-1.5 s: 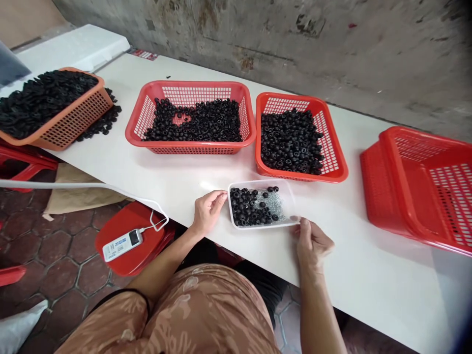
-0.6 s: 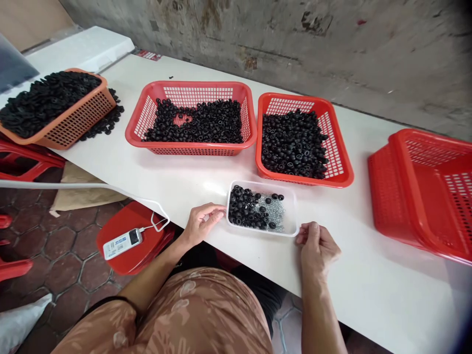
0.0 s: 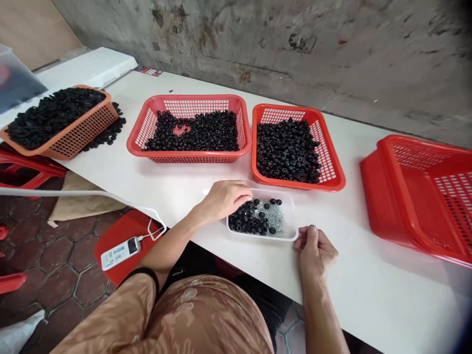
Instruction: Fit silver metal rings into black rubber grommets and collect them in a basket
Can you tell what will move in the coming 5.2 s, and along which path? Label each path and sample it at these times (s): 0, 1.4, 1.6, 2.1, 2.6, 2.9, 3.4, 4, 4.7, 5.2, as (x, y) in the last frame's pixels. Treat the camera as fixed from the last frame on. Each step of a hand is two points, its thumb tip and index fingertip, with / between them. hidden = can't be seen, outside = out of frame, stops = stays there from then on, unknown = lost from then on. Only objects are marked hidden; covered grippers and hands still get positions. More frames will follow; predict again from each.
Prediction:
left hand: (251, 196)/(251, 202) (262, 199)/(261, 205) (264, 197)/(263, 201) (272, 196)/(279, 198) (272, 196)/(276, 198) (271, 195)/(273, 195) (271, 193)/(272, 194) (273, 197)/(273, 197) (269, 194)/(277, 190) (269, 197)/(276, 193)
right hand: (312, 225)/(299, 232) (276, 207)/(271, 212) (275, 204)/(273, 209) (274, 198)/(271, 205) (278, 198)/(272, 198) (277, 196)/(271, 192) (276, 197)/(271, 194) (282, 198)/(275, 193) (281, 194)/(275, 196) (277, 196)/(272, 197)

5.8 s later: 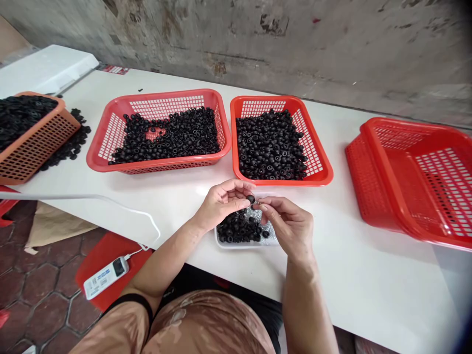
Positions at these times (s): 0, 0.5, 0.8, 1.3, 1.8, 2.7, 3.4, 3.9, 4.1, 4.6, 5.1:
black rubber grommet: (251, 199) (252, 200) (257, 216) (257, 210) (246, 195) hidden hidden (253, 202) stops
left hand: (251, 204)/(253, 190) (251, 203)/(256, 190) (257, 218)/(263, 205) (259, 214)/(267, 209) (246, 197)/(246, 192) (254, 209)/(255, 204) (255, 204)/(252, 201) (257, 206)/(254, 203) (256, 208)/(256, 203) (255, 209)/(260, 192) (255, 208)/(257, 190)
right hand: (260, 204)/(257, 202) (260, 203)/(255, 203) (258, 213)/(261, 217) (259, 209)/(264, 211) (252, 206)/(250, 211) (258, 205)/(260, 200) (256, 206)/(246, 197) (257, 206)/(248, 197) (260, 206)/(253, 198) (260, 205)/(252, 200) (250, 210)/(251, 196)

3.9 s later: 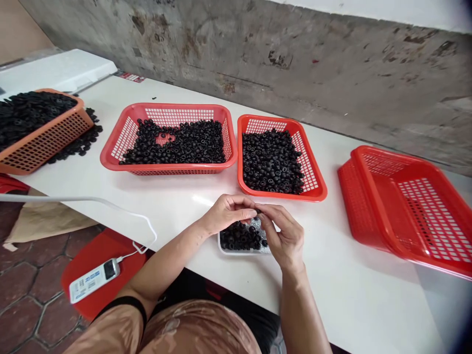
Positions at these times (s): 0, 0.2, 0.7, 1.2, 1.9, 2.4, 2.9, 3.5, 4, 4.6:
left hand: (262, 214)/(257, 212) (261, 216)/(260, 212) (258, 218)/(263, 202) (259, 216)/(261, 200) (261, 218)/(257, 220) (263, 220)/(258, 221) (264, 224)/(261, 221) (263, 220)/(264, 220) (261, 219)/(262, 219) (261, 217)/(262, 219)
right hand: (261, 215)/(254, 206) (263, 215)/(258, 207) (263, 214)/(256, 208) (253, 218)/(256, 204) (253, 217)/(255, 204) (251, 218)/(253, 202) (255, 220)/(254, 205) (254, 220)/(254, 205) (262, 220)/(257, 212) (253, 221)/(257, 208)

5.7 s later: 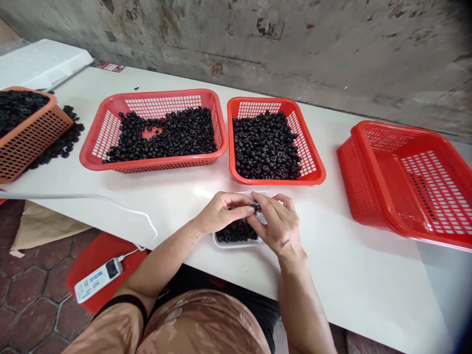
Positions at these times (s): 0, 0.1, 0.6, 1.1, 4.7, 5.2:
left hand: (258, 211)/(258, 210) (258, 211)/(259, 211) (256, 204)/(251, 221) (256, 219)/(258, 215) (147, 276)/(145, 262) (143, 276)/(154, 262)

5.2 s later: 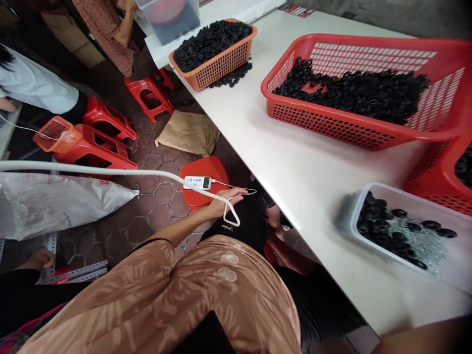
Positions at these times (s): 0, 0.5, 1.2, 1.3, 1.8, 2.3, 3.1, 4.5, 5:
left hand: (243, 196)/(248, 194) (258, 221)/(245, 221) (271, 196)/(262, 196) (257, 185)/(249, 182) (399, 246)/(386, 253) (412, 210)/(400, 214) (405, 216)/(397, 222) outside outside

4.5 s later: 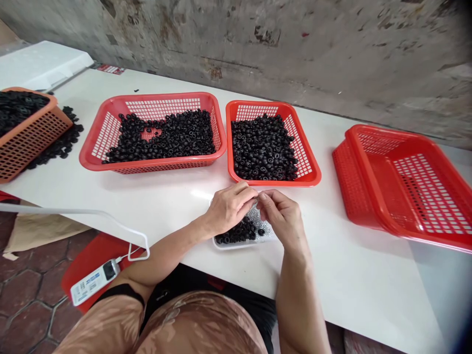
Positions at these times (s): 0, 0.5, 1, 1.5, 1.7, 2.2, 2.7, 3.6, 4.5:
left hand: (254, 198)/(256, 199) (255, 195)/(254, 197) (252, 189)/(251, 195) (255, 195)/(257, 195) (253, 193)/(256, 193) (252, 191)/(251, 194) (249, 190)/(251, 193) (254, 193)/(255, 195) (255, 197)/(256, 200)
right hand: (260, 193)/(257, 203) (266, 192)/(264, 199) (261, 194)/(256, 194) (259, 195)/(251, 198) (259, 195)/(253, 191) (259, 195)/(253, 193) (264, 192)/(261, 195) (261, 200)/(254, 197) (262, 200)/(256, 197)

